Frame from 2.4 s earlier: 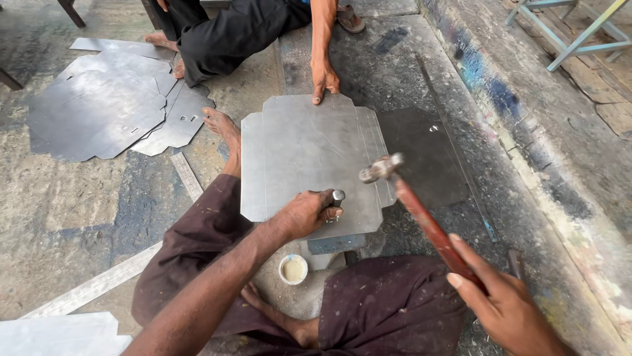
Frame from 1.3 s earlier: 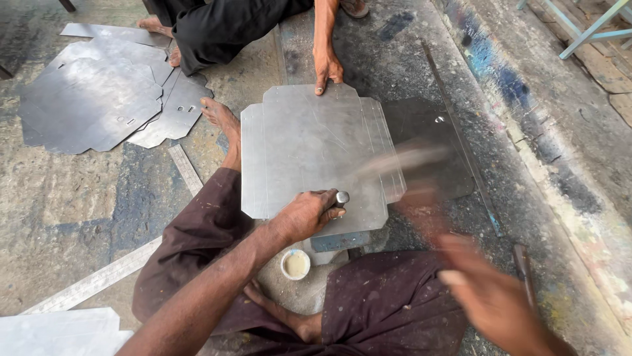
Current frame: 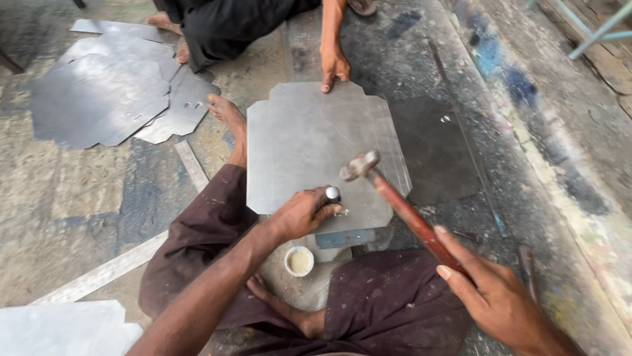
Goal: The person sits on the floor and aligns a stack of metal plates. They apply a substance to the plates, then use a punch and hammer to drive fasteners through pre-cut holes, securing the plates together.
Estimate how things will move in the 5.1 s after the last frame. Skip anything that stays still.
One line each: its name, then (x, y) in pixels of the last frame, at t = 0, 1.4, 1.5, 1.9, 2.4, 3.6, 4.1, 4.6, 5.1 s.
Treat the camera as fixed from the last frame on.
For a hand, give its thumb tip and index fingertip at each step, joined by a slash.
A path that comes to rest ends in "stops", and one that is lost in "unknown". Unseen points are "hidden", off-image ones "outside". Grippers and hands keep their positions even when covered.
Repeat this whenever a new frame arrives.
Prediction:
ball-peen hammer with red handle: (403, 210) (389, 224) (388, 225) (451, 212) (549, 191) (446, 212) (397, 226) (443, 222) (413, 219)
left hand: (338, 208)/(333, 202) (342, 216)/(335, 208) (342, 215)/(335, 205) (343, 216)/(337, 207) (343, 213)/(337, 207) (349, 213)/(340, 206) (351, 215)/(345, 202) (342, 211)/(337, 207) (344, 217)/(339, 205)
right hand: (445, 278)/(444, 231) (487, 287)/(508, 234) (438, 288)/(429, 240) (487, 283)/(504, 235) (531, 282)/(550, 242) (481, 286)/(487, 238) (448, 293)/(439, 243) (477, 302)/(485, 258) (446, 284)/(447, 236)

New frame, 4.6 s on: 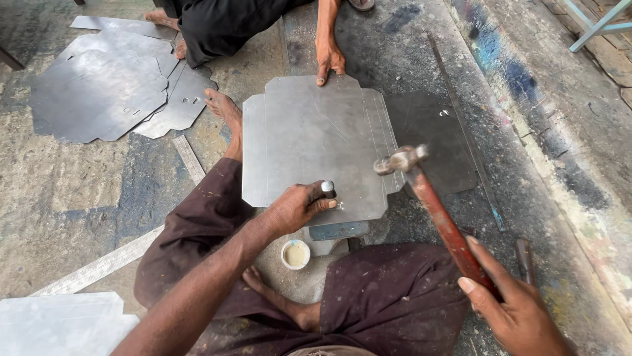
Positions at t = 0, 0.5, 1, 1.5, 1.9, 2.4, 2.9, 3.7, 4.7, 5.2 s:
ball-peen hammer with red handle: (436, 213) (406, 211) (429, 210) (449, 210) (454, 211) (460, 212) (417, 226) (433, 233) (433, 199) (488, 223)
steel punch: (327, 193) (334, 197) (336, 197) (338, 197) (340, 198) (338, 195) (321, 186) (326, 189) (330, 192) (335, 201)
left hand: (335, 203)/(331, 199) (337, 209)/(333, 197) (342, 209)/(333, 203) (345, 210)/(335, 203) (345, 211)/(337, 201) (344, 207)/(336, 199) (333, 194)/(329, 192) (339, 192)/(329, 196) (343, 197)/(333, 198) (348, 207)/(336, 204)
right hand: (470, 293)/(478, 248) (438, 275)/(440, 226) (494, 280)/(511, 226) (475, 291)/(483, 246) (529, 293)/(569, 243) (488, 301)/(502, 254) (446, 289)/(451, 246) (452, 301)/(462, 263) (461, 270)/(467, 225) (496, 312)/(509, 269)

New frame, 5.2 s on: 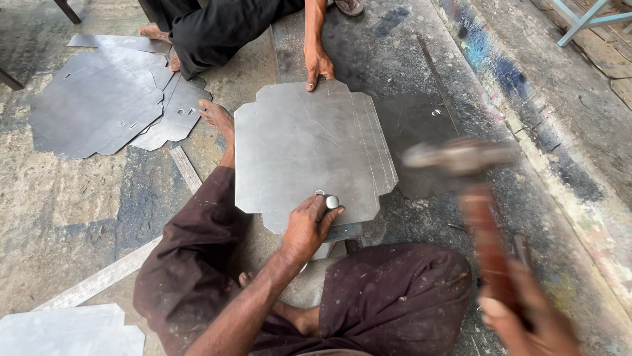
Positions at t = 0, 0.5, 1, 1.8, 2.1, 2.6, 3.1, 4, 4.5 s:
ball-peen hammer with red handle: (481, 220) (461, 241) (457, 238) (391, 242) (422, 239) (413, 248) (406, 253) (407, 222) (420, 213)
steel punch: (329, 205) (323, 207) (324, 208) (317, 195) (294, 193) (304, 205) (310, 211) (305, 191) (308, 192)
left hand: (341, 210)/(330, 207) (336, 213)/(329, 210) (337, 213)/(330, 210) (330, 202)/(323, 198) (309, 196)/(305, 198) (318, 211)/(311, 207) (323, 216)/(315, 209) (314, 193)/(308, 196) (318, 193)/(310, 197)
right hand: (492, 308)/(504, 265) (469, 321)/(486, 278) (466, 321)/(486, 279) (436, 302)/(432, 260) (446, 304)/(454, 266) (439, 315)/(444, 277) (433, 319)/(436, 279) (436, 282)/(441, 240) (449, 287)/(457, 242)

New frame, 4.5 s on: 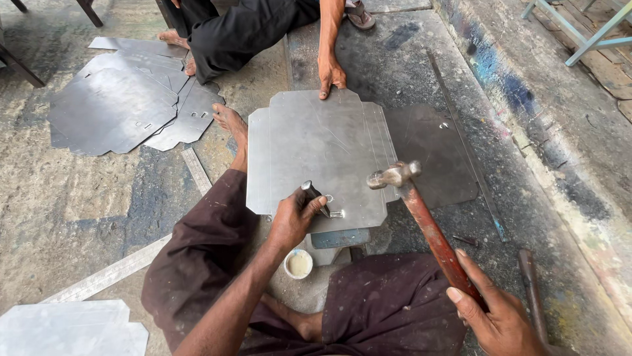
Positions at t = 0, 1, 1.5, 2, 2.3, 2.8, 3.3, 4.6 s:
ball-peen hammer with red handle: (427, 223) (427, 160) (385, 200) (441, 193) (409, 185) (388, 165) (387, 164) (412, 141)
steel punch: (316, 198) (326, 197) (321, 194) (321, 187) (335, 191) (336, 194) (337, 195) (338, 201)
left hand: (326, 199)/(318, 203) (337, 207)/(325, 205) (333, 202)/(323, 201) (328, 190)/(322, 192) (340, 196)/(337, 195) (342, 196)/(337, 201) (344, 199)/(336, 203) (347, 204)/(344, 206)
right hand: (454, 298)/(462, 254) (444, 241)/(444, 199) (426, 239)/(416, 201) (457, 253)/(461, 226) (445, 229)/(447, 199) (427, 188)/(417, 163) (428, 176)/(415, 156) (443, 170)/(441, 147)

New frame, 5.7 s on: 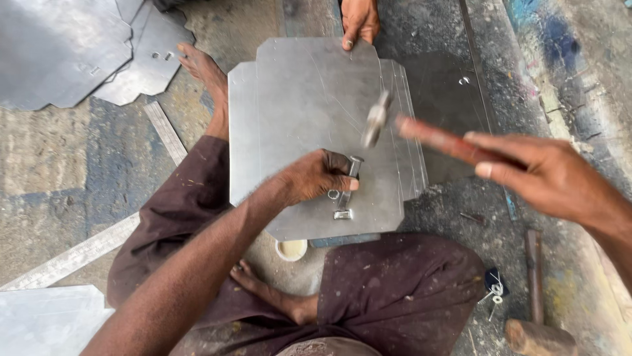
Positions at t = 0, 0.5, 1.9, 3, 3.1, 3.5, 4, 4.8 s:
ball-peen hammer with red handle: (434, 139) (422, 148) (397, 200) (407, 163) (401, 207) (407, 215) (400, 205) (414, 174)
steel punch: (349, 181) (347, 183) (327, 149) stops
left hand: (359, 188)/(349, 189) (356, 190)/(347, 190) (335, 142)/(330, 147) (336, 140)/(332, 145) (335, 139)/(330, 146) (339, 141)/(334, 148) stops
right hand: (475, 188)/(460, 158) (470, 180)/(459, 149) (446, 213)/(424, 192) (451, 204)/(431, 181) (451, 218)/(424, 196) (450, 222)/(429, 198) (452, 220)/(427, 196) (456, 206)/(443, 184)

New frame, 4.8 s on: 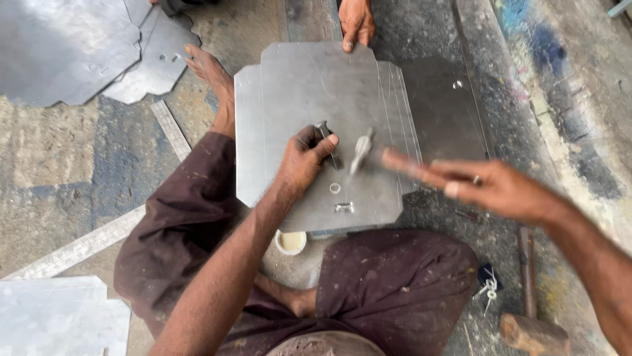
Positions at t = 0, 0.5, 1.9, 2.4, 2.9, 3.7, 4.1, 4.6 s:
ball-peen hammer with red handle: (410, 168) (406, 202) (454, 121) (455, 251) (434, 266) (434, 270) (405, 223) (413, 214)
steel punch: (330, 144) (333, 151) (340, 165) (329, 214) (336, 221) (333, 199) (342, 193) (347, 198)
left hand: (337, 137)/(333, 142) (341, 144)/(336, 154) (348, 159)/(338, 166) (339, 222)/(331, 208) (345, 228)/(336, 212) (348, 207)/(334, 203) (357, 202)/(338, 201) (359, 203)/(343, 200)
right hand: (450, 198)/(438, 179) (456, 212)/(434, 192) (483, 185)/(492, 153) (454, 301)/(466, 273) (438, 318)/(450, 289) (447, 331)/(465, 291) (441, 295)/(445, 248) (465, 287)/(464, 243)

